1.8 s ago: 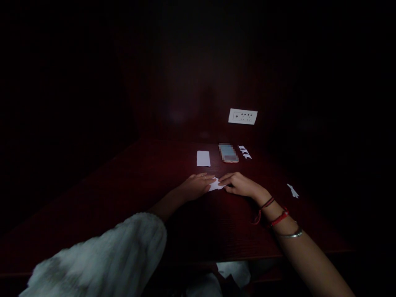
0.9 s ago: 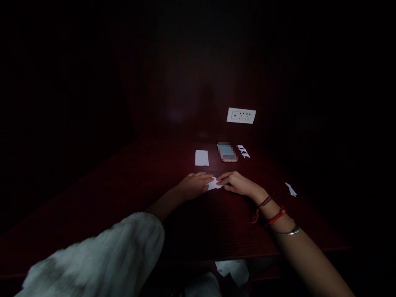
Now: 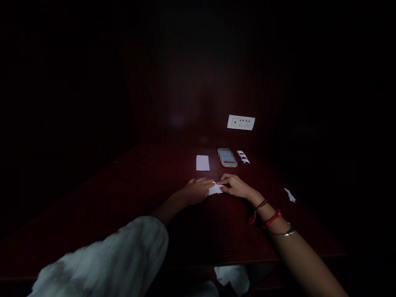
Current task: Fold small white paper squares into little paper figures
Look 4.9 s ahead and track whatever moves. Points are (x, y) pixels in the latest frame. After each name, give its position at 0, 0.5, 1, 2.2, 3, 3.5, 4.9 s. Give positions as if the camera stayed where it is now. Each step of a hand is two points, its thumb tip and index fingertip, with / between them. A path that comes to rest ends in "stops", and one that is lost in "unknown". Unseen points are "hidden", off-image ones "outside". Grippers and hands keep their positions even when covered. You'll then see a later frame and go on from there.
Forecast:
white folded paper triangle: (215, 189) (214, 189) (216, 189) (215, 194) (209, 173) (216, 215) (217, 196)
left hand: (209, 191)/(217, 184) (208, 191)/(216, 185) (212, 192)/(215, 185) (215, 181)/(216, 184) (204, 169)/(205, 169) (218, 191)/(215, 196) (214, 206)/(215, 199)
right hand: (222, 189)/(216, 186) (221, 189)/(218, 187) (231, 184)/(229, 186) (220, 184)/(217, 186) (234, 173)/(232, 174) (225, 194)/(224, 190) (229, 184)/(221, 183)

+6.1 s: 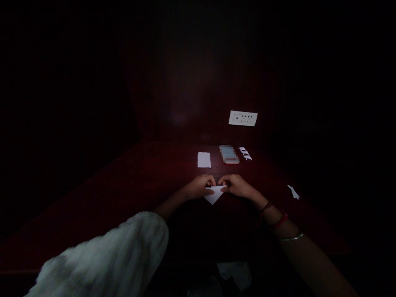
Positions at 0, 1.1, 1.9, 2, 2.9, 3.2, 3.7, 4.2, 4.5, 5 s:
right hand: (223, 190)/(219, 186) (222, 189)/(221, 190) (224, 192)/(221, 191) (225, 191)/(220, 191) (227, 191)/(221, 191) (227, 191)/(220, 190) (227, 190)/(220, 190) (226, 191)/(221, 191) (233, 191)/(229, 191) (231, 189)/(227, 189)

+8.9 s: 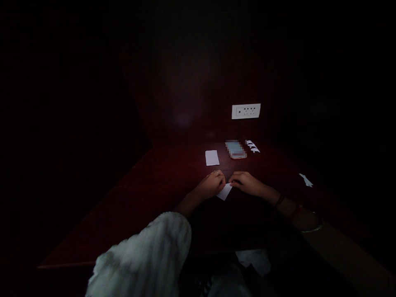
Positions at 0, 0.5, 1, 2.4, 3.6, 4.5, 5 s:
white folded paper triangle: (224, 191) (226, 191) (227, 192) (227, 185) (230, 183) (233, 182) (233, 181)
left hand: (225, 183)/(225, 185) (225, 183)/(226, 184) (227, 180)/(227, 182) (225, 178)/(227, 179) (228, 189)/(228, 181) (230, 188)/(236, 183) (230, 188)/(236, 183)
right hand: (231, 184)/(229, 185) (232, 182)/(230, 184) (233, 181)/(233, 184) (236, 177)/(235, 178) (238, 181)/(234, 179) (236, 178)/(236, 179) (235, 177)/(236, 178)

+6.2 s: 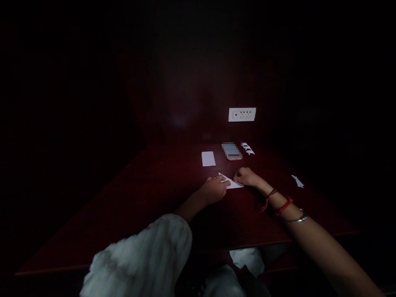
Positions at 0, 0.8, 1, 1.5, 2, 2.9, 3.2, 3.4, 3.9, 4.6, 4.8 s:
thin white paper strip: hidden (234, 179) (235, 179) (237, 178) (238, 179) (240, 177) (244, 175) (250, 173) (298, 178) stops
left hand: (226, 189)/(231, 185) (226, 189)/(231, 184) (225, 189)/(231, 185) (225, 189)/(230, 185) (225, 189)/(230, 185) (225, 190)/(230, 186) (225, 189)/(231, 184) (227, 189)/(234, 181) (274, 196)/(276, 192) (226, 188)/(225, 181) (224, 188)/(227, 183)
right hand: (234, 179)/(237, 181) (235, 180)/(237, 183) (236, 179)/(238, 181) (239, 181)/(240, 183) (240, 181)/(242, 183) (244, 182)/(246, 183) (248, 179)/(249, 180) (256, 177)/(256, 179) (304, 182)/(308, 186) (241, 181)/(239, 181) (246, 177)/(244, 179)

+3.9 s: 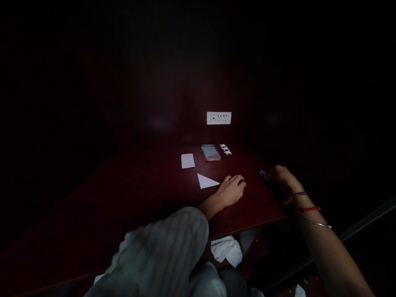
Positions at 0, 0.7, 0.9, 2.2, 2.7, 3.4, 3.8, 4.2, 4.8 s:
left hand: (244, 190)/(247, 186) (204, 188)/(204, 181) (203, 187)/(205, 183) (207, 190)/(214, 186) stops
right hand: (268, 176)/(271, 179) (218, 180)/(216, 180) (223, 176)/(221, 178) (221, 183)/(218, 185) (220, 183)/(219, 185) (221, 182)/(219, 184) (220, 182)/(219, 185) (219, 182)/(218, 184) (222, 179)/(221, 181)

